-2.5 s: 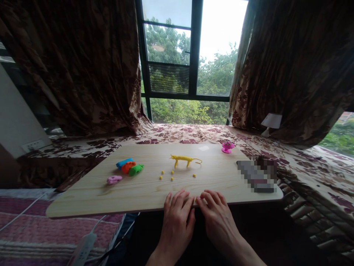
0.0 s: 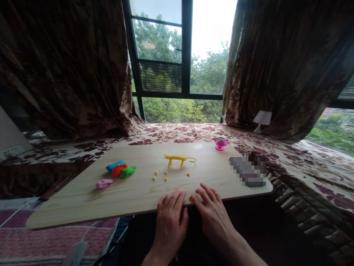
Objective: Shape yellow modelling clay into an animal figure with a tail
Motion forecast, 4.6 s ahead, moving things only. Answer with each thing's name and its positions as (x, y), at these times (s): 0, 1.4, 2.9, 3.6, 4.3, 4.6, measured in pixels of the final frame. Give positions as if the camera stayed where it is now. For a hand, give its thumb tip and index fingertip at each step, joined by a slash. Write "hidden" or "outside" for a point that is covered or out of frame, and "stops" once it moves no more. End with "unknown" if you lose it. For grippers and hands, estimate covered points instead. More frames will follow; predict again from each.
small yellow clay piece: (191, 198) (192, 198) (194, 199) (192, 196) (208, 173) (208, 173)
left hand: (183, 209)/(187, 194) (190, 200)/(193, 199) (192, 200)/(195, 200) (189, 198)/(195, 197) (191, 172)/(193, 172) (192, 178)/(194, 180)
right hand: (200, 209)/(191, 196) (207, 211)/(193, 199) (207, 205)/(194, 197) (197, 202)/(194, 192) (216, 172)/(211, 171) (222, 180)/(215, 175)

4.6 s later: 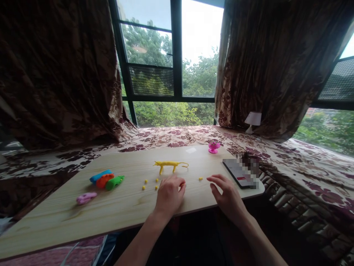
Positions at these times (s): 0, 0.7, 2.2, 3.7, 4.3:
small yellow clay piece: (181, 182) (182, 196) (179, 201) (182, 201) (184, 198)
left hand: (183, 185)/(185, 186) (179, 197)/(183, 198) (167, 209)/(172, 205) (179, 202)/(183, 203) (182, 200)/(184, 202)
right hand: (213, 185)/(206, 180) (188, 201)/(182, 197) (189, 209)/(179, 198) (199, 209)/(187, 198) (194, 205)/(186, 197)

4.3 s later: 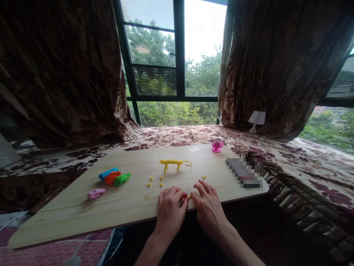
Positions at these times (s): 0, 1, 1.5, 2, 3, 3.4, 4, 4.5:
small yellow clay piece: (204, 177) (204, 177) (204, 177) (188, 198) (190, 202) (190, 203) (189, 200) (191, 203)
small yellow clay piece: (189, 196) (189, 182) stops
left hand: (186, 198)/(188, 199) (178, 199)/(179, 195) (177, 200)/(179, 197) (179, 203)/(183, 199) (178, 207)/(184, 199) (178, 206)/(184, 199) (178, 206)/(185, 199) (189, 203)/(192, 203)
right hand: (199, 203)/(190, 195) (193, 179)/(191, 182) (209, 174)/(205, 172) (191, 199)/(188, 200) (200, 210)/(189, 201) (198, 211)/(189, 201) (198, 210)/(190, 201) (202, 214)/(192, 204)

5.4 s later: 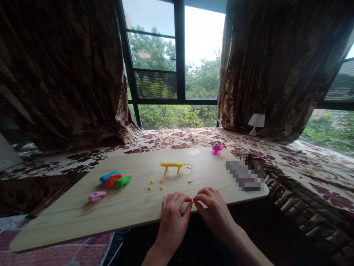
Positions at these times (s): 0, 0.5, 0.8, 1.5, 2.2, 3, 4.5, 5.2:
small yellow clay piece: (192, 201) (197, 182) stops
small yellow clay piece: (162, 187) (162, 187) (162, 187) (180, 193) (199, 200) (199, 201) (201, 204) (204, 201)
left hand: (190, 203)/(193, 202) (171, 203)/(173, 198) (154, 205)/(155, 199) (154, 206)/(156, 201) (172, 209)/(177, 206) (174, 209)/(177, 206) (182, 205)/(185, 201) (201, 203)/(204, 205)
right hand: (198, 203)/(193, 202) (202, 180)/(198, 180) (200, 175)/(195, 173) (182, 200)/(178, 199) (213, 210)/(199, 200) (215, 211)/(199, 199) (215, 212)/(200, 201) (220, 213)/(205, 201)

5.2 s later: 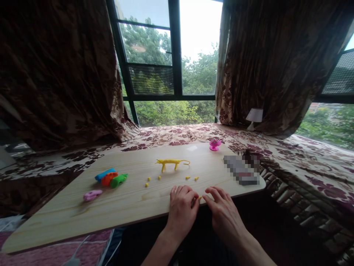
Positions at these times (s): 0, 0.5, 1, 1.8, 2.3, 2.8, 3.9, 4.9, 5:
small yellow clay piece: (200, 197) (197, 197) (195, 198) (194, 173) stops
small yellow clay piece: (147, 185) (147, 185) (147, 185) (147, 185) (145, 185) (189, 193) (188, 198) stops
left hand: (197, 198)/(200, 201) (193, 198)/(197, 200) (192, 198)/(196, 199) (137, 184)/(137, 182) (143, 185)/(145, 185) (188, 195)/(189, 196) (171, 199)/(174, 196) stops
right hand: (216, 207)/(201, 197) (213, 204)/(200, 196) (201, 199)/(196, 197) (195, 172)/(195, 167) (211, 176)/(203, 173) (201, 201)/(192, 194) (198, 205)/(186, 197) (193, 202)/(185, 195) (195, 205)/(185, 195)

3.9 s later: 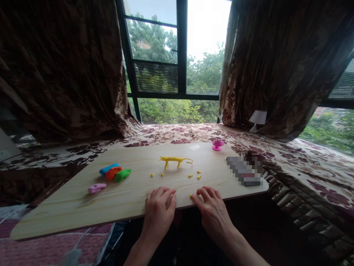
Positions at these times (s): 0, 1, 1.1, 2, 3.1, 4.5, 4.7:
left hand: (175, 196)/(178, 194) (174, 198)/(177, 194) (173, 197)/(175, 193) (179, 197)/(182, 193) (189, 197)/(192, 198) (189, 196)/(192, 196) (189, 196)/(193, 193)
right hand: (201, 204)/(190, 195) (196, 201)/(188, 193) (198, 203)/(189, 194) (198, 205)/(188, 197) (201, 204)/(192, 196) (197, 199)/(193, 195) (200, 194)/(197, 195)

